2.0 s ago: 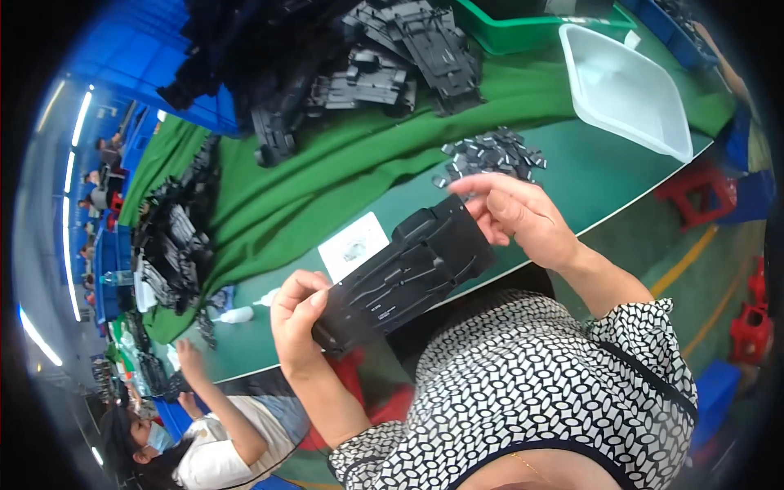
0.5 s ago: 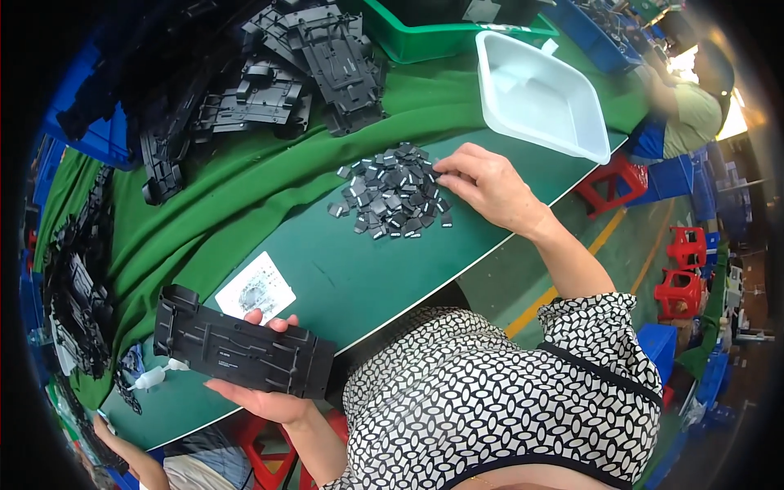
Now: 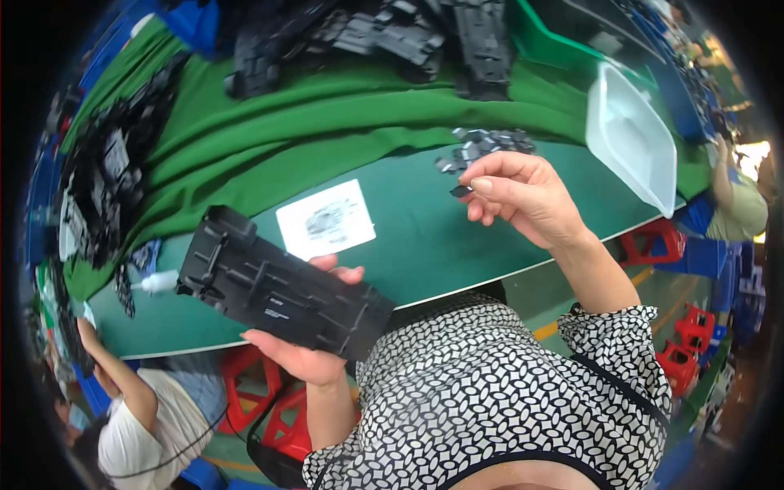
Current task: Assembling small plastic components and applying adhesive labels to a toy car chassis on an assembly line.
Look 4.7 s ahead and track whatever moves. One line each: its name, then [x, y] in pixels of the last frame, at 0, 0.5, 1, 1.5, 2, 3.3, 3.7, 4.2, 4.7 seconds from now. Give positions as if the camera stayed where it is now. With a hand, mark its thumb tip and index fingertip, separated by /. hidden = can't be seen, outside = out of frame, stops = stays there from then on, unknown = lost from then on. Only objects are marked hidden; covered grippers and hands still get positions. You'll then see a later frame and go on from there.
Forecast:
black toy car chassis: [284, 292] [265, 328] [258, 327] [256, 327] [258, 324] [253, 296] [253, 302] [261, 358] [284, 368]
small black plastic tab: [461, 191] [333, 219] [321, 228] [317, 222] [329, 219] [376, 299] [377, 299] [386, 298] [390, 301]
left hand: [238, 343]/[277, 252] [236, 389]/[284, 295] [235, 391]/[290, 293] [232, 388]/[283, 295] [230, 380]/[271, 286] [219, 364]/[250, 252] [225, 377]/[255, 254] [262, 456]/[307, 284] [279, 446]/[333, 300]
right hand: [482, 182]/[467, 179] [355, 214]/[348, 207] [345, 229]/[344, 221] [331, 216]/[336, 210] [346, 217]/[345, 212] [421, 305]/[394, 299] [420, 307]/[395, 299] [403, 307]/[410, 313] [407, 306]/[407, 318]

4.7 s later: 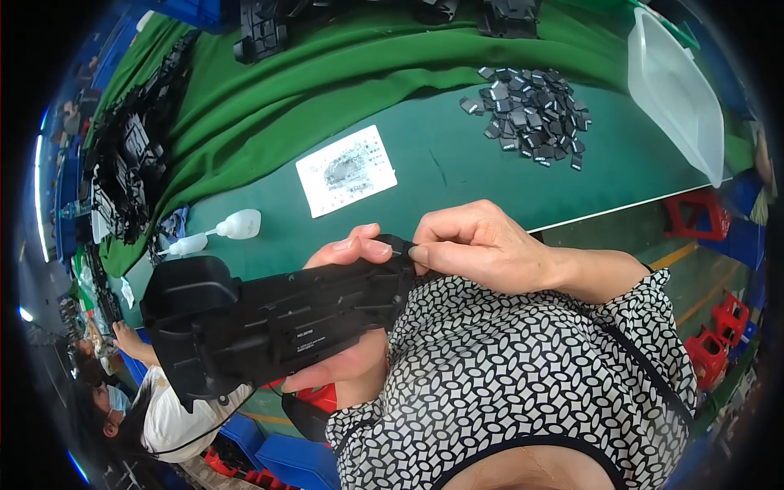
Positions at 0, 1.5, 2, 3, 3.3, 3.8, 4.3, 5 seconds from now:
black toy car chassis: [282, 321] [292, 255] [283, 261] [269, 275] [265, 279] [264, 280] [265, 272] [282, 234]
small black plastic tab: hidden [530, 134] [453, 153] [355, 173] [354, 166] [357, 173] [357, 176] [389, 197]
left hand: [279, 399]/[330, 251] [259, 311]/[295, 211] [260, 332]/[274, 226] unknown
right hand: [422, 257]/[425, 271] [547, 132]/[538, 133] [464, 149]/[455, 137] [376, 164]/[371, 158] [366, 161]/[372, 152] [393, 179]/[376, 169] [381, 175]/[381, 166] [399, 196]/[402, 190]

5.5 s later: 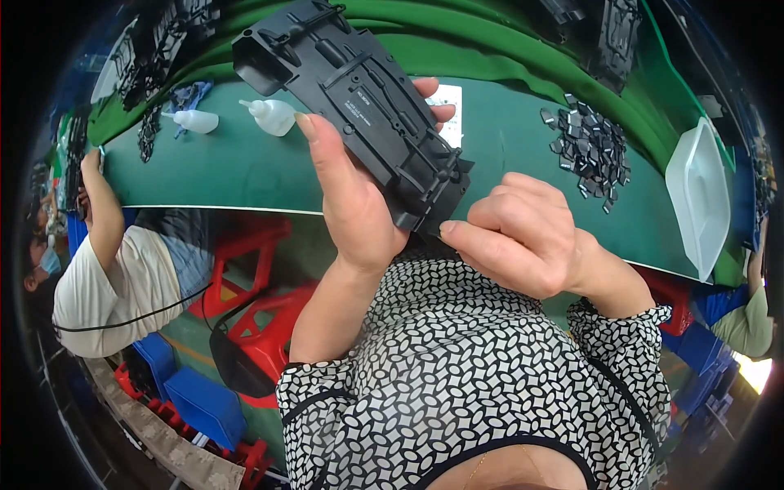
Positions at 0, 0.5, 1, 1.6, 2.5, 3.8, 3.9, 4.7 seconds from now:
black toy car chassis: [365, 110] [372, 105] [377, 105] [318, 112] [326, 85] outside stops
black toy car chassis: outside outside outside outside outside outside outside [465, 71]
left hand: [291, 120]/[389, 71] [298, 121]/[415, 81] [304, 125]/[423, 83] [306, 192]/[363, 57] [220, 69]/[343, 9] outside outside [439, 43]/[515, 20]
right hand: [472, 240]/[461, 226] [470, 245]/[460, 231] [467, 246]/[447, 229] [453, 224]/[454, 244] [510, 225]/[515, 229] [515, 228]/[529, 232] [515, 227]/[529, 231] [594, 186]/[573, 187]

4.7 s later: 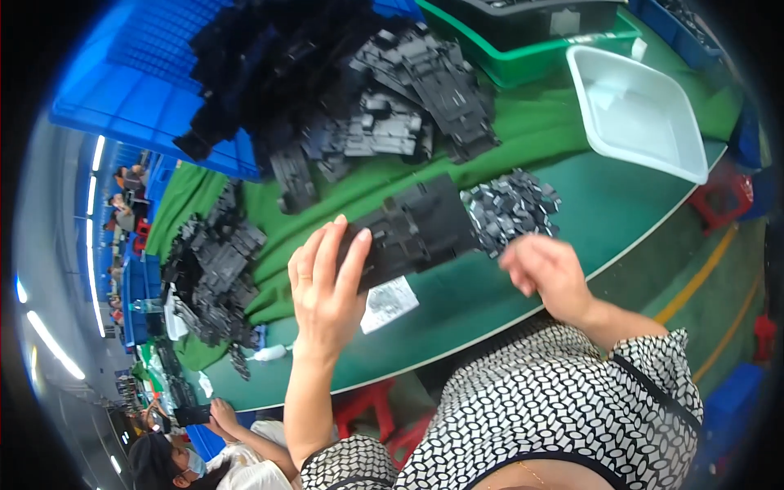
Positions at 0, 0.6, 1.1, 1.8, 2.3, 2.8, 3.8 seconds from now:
black toy car chassis: [402, 233] [349, 333] [355, 349] [375, 353] [392, 343] [392, 334] [392, 331]
small black plastic tab: hidden [556, 247] [559, 250] [464, 281] [383, 305] [381, 305] [377, 287]
left hand: [353, 269]/[364, 232] [316, 373]/[340, 297] [325, 373]/[353, 319] [330, 391]/[351, 332] [335, 398]/[372, 332] [333, 391]/[368, 328] [327, 377]/[357, 324]
right hand: [513, 262]/[504, 273] [445, 357]/[432, 353] [565, 255]/[566, 244] [486, 273]/[477, 265] [413, 290]/[400, 289] [408, 296]/[399, 290] [390, 273]/[396, 273]

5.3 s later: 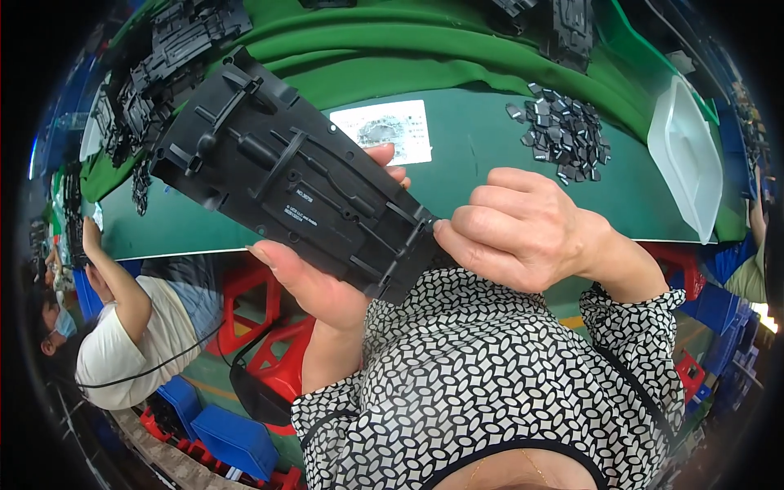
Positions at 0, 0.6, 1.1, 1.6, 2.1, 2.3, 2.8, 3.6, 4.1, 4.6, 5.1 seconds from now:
black toy car chassis: [294, 181] [306, 188] [331, 190] [332, 188] [318, 204] [314, 206] [303, 209] [301, 207] [307, 174] [340, 151] [347, 146]
small black plastic tab: hidden hidden [562, 180] [560, 164] [519, 152] [479, 148] [391, 134] [395, 136] [436, 145] [410, 254] [402, 253]
left hand: [240, 248]/[318, 140] [255, 270]/[314, 139] [279, 221]/[336, 144] [279, 218]/[333, 147] [263, 251]/[319, 170] [264, 260]/[327, 177] [263, 264]/[331, 184] [263, 259]/[330, 179] [249, 191]/[324, 127] [281, 167]/[380, 123] [290, 163]/[377, 117]
right hand: [472, 244]/[451, 229] [534, 206]/[536, 193] [573, 191]/[576, 183] [571, 175]/[570, 169] [529, 153]/[520, 146] [492, 148]/[483, 140] [422, 133]/[401, 125] [416, 134]/[417, 127] [453, 148]/[449, 138] [458, 261]/[436, 247] [453, 262]/[433, 249]

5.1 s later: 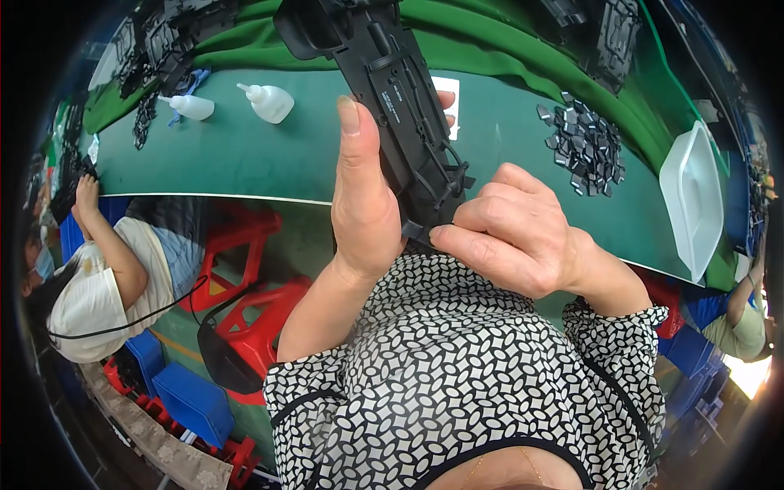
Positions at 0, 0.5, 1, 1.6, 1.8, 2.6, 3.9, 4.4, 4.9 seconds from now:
black toy car chassis: [392, 104] [339, 101] [326, 89] outside outside hidden outside stops
black toy car chassis: [616, 39] [616, 39] [616, 39] [616, 39] [616, 39] [616, 39] [576, 61] [452, 93] [364, 98]
small black plastic tab: [418, 233] [417, 231] [413, 213] hidden hidden hidden hidden hidden hidden
small black plastic tab: hidden hidden hidden hidden hidden hidden hidden [604, 163] [601, 143]
left hand: [323, 107]/[423, 86] [286, 152]/[368, 77] [329, 166]/[348, 64] outside unknown
right hand: [468, 252]/[453, 234] [460, 231]/[459, 214] [435, 216]/[432, 231] [541, 222]/[545, 224] [529, 222]/[534, 219] [518, 217]/[531, 214] [530, 236]/[542, 232] [605, 177]/[612, 167] [610, 156]/[609, 149]

